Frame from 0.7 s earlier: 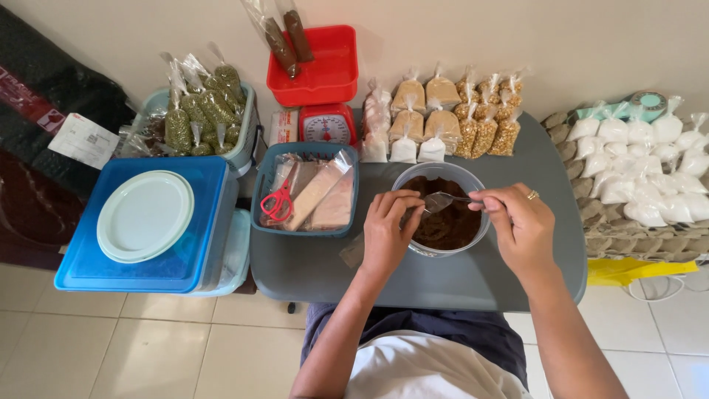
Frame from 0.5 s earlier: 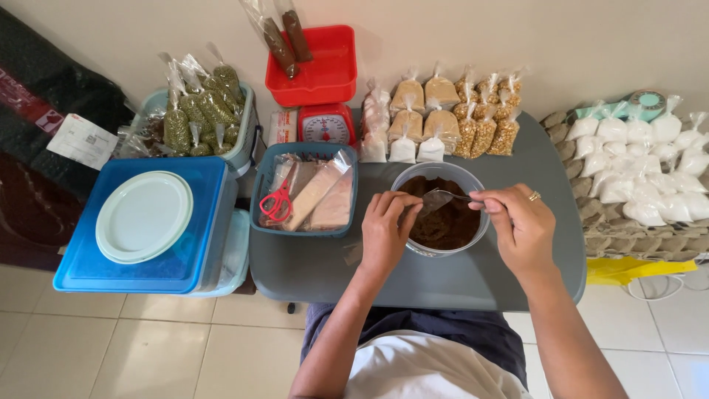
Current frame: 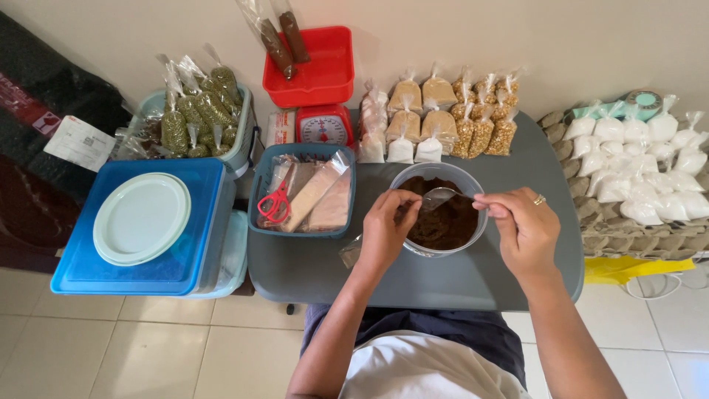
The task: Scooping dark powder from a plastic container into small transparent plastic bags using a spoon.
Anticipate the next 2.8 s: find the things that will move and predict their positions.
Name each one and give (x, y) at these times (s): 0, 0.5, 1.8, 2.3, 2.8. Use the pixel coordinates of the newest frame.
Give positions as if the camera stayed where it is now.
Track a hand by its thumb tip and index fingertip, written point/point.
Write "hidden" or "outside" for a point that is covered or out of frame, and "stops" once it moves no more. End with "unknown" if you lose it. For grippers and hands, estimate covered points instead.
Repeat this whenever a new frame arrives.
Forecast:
metal spoon: (463, 196) (478, 190) (459, 205) (465, 205) (453, 209)
small transparent plastic bag: (427, 203) (414, 193) (411, 205) stops
left hand: (418, 206)/(416, 203) (402, 198)/(402, 196) (399, 209)/(400, 206) stops
right hand: (496, 201)/(479, 199) (520, 179)/(499, 181) (488, 189)/(471, 194) (494, 188)/(478, 193) (466, 192)/(453, 199)

